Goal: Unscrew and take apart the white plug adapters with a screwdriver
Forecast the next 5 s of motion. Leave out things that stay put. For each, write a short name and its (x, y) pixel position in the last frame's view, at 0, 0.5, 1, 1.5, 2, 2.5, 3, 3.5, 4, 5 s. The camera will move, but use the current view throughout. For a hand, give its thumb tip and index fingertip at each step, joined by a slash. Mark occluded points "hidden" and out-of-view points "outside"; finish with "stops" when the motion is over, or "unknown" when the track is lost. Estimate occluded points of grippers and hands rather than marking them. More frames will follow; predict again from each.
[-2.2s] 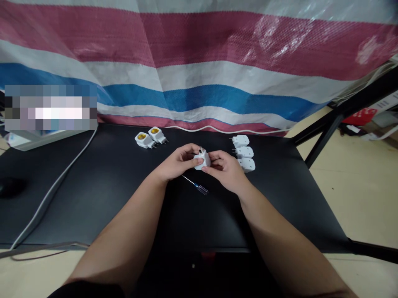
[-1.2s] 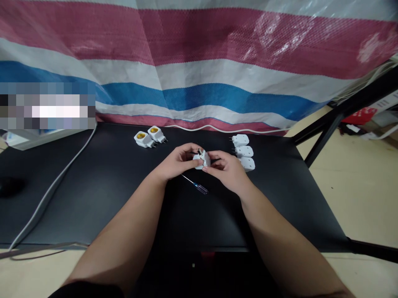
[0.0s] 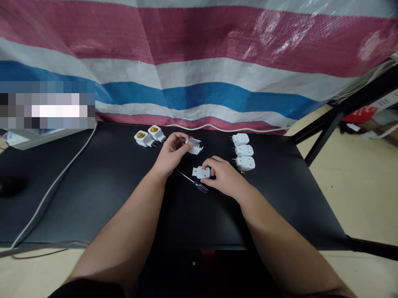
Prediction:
white plug adapter: (194, 147) (205, 154) (208, 155) (204, 153) (202, 149) stops
left hand: (194, 143)/(188, 138) (203, 160)/(199, 150) (203, 158)/(199, 153) (204, 167)/(207, 144) (203, 161)/(202, 139) stops
right hand: (204, 180)/(204, 173) (207, 156)/(211, 151) (209, 157)/(211, 147) (208, 157)/(215, 152) (202, 164)/(207, 159) (204, 162)/(209, 158) (204, 159)/(210, 159) stops

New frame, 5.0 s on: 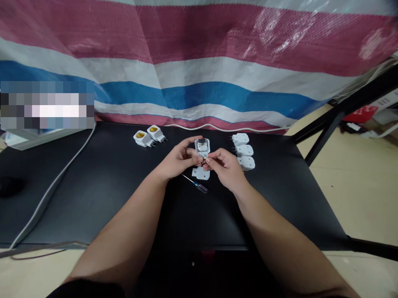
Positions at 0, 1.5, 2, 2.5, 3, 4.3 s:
white plug adapter: (202, 148) (204, 148) (204, 148) (203, 148) (203, 147) (193, 148)
left hand: (203, 160)/(203, 137) (202, 161)/(204, 138) (202, 161)/(204, 136) (202, 161)/(204, 136) (202, 161)/(204, 136) (191, 149)/(193, 141)
right hand: (204, 158)/(208, 158) (205, 159)/(209, 159) (204, 159)/(209, 158) (205, 159)/(209, 158) (205, 158)/(210, 157) (206, 167)/(207, 167)

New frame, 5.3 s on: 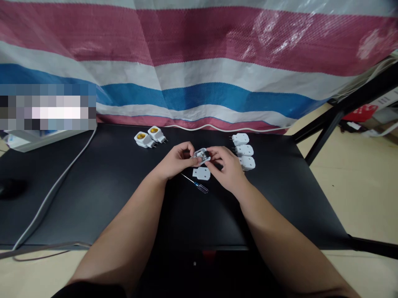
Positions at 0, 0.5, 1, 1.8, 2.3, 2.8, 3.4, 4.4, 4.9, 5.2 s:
white plug adapter: (201, 156) (200, 158) (200, 157) (201, 157) (201, 155) (201, 154) (201, 155) (201, 156) (195, 149) (195, 150)
left hand: (202, 160)/(192, 157) (202, 164)/(194, 156) (201, 165)/(194, 158) (202, 166)/(194, 160) (202, 162)/(201, 147) (204, 163)/(203, 147) (206, 164)/(205, 149) (205, 162)/(203, 148) (199, 153)/(195, 142) (199, 151)/(196, 142)
right hand: (207, 162)/(206, 153) (209, 163)/(204, 156) (208, 164)/(205, 158) (208, 165)/(206, 162) (204, 163)/(212, 166) (208, 160)/(209, 158) (208, 158)/(207, 158) (211, 160)/(209, 162) (210, 165)/(208, 167) (210, 164)/(208, 166)

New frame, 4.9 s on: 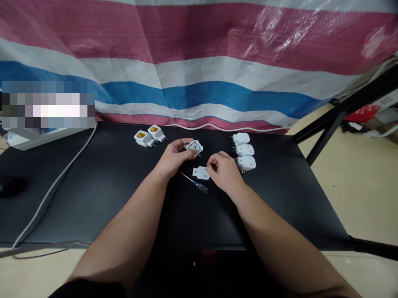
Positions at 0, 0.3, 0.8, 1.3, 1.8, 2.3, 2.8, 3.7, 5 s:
white plug adapter: (195, 148) (195, 149) (201, 152) (202, 153) (202, 153) (203, 153) (203, 154) (200, 149) (201, 152)
left hand: (199, 152)/(195, 141) (198, 150)/(195, 141) (204, 159)/(203, 142) (206, 162)/(204, 145) (206, 162)/(205, 146) (207, 162)/(205, 147) (206, 161)/(205, 147) (200, 155)/(196, 142) (201, 161)/(201, 147)
right hand: (210, 164)/(208, 166) (210, 163)/(208, 165) (209, 159)/(207, 159) (211, 158)/(209, 157) (211, 157)/(209, 158) (211, 156)/(209, 158) (210, 156)/(210, 159) (204, 158)/(211, 153) (210, 155)/(211, 152)

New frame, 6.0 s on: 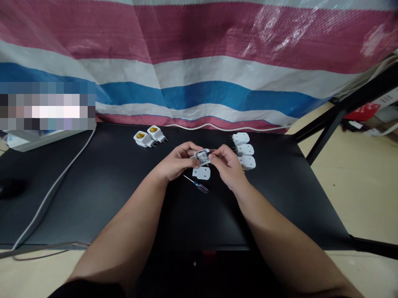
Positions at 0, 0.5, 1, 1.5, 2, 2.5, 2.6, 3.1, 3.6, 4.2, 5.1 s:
white plug adapter: (203, 157) (203, 155) (191, 147) (191, 146) (190, 147) (199, 155) (199, 156) (200, 157) (201, 156) (204, 155) (198, 149)
white adapter back cover: (201, 173) (201, 173) (201, 173) (202, 172) (205, 158) (205, 153) (204, 154) (202, 154) (200, 152) (204, 154) (198, 149)
left hand: (202, 164)/(202, 151) (205, 168)/(205, 148) (198, 149)/(195, 142) (200, 154)/(194, 141) (199, 153)/(195, 139) (205, 166)/(206, 150) (205, 166)/(206, 151) (206, 166)/(207, 151) (204, 162)/(205, 148) (202, 150)/(201, 149) (194, 149)/(190, 142)
right hand: (208, 155)/(214, 158) (209, 154)/(215, 157) (205, 178)/(200, 176) (206, 178)/(202, 176) (209, 165)/(207, 161) (208, 160)/(206, 156) (207, 161)/(205, 156) (209, 161)/(204, 157) (207, 157)/(206, 152) (206, 156)/(210, 152) (209, 163)/(207, 161)

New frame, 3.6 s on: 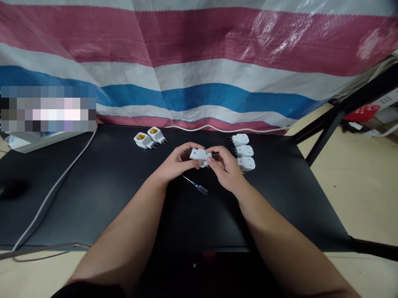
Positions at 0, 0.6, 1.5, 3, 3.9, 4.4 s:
white plug adapter: (201, 158) (203, 156) (198, 151) (220, 139) stops
white adapter back cover: (200, 154) (203, 156) (198, 150) (221, 136) stops
left hand: (204, 164)/(205, 150) (202, 152)/(201, 151) (194, 151)/(190, 144) (202, 164)/(209, 162) (213, 166)/(218, 158) (214, 161)/(218, 156)
right hand: (207, 159)/(206, 154) (206, 158)/(209, 154) (209, 165)/(207, 163) (214, 165)/(207, 166) (214, 164)/(208, 165) (212, 167)/(206, 170)

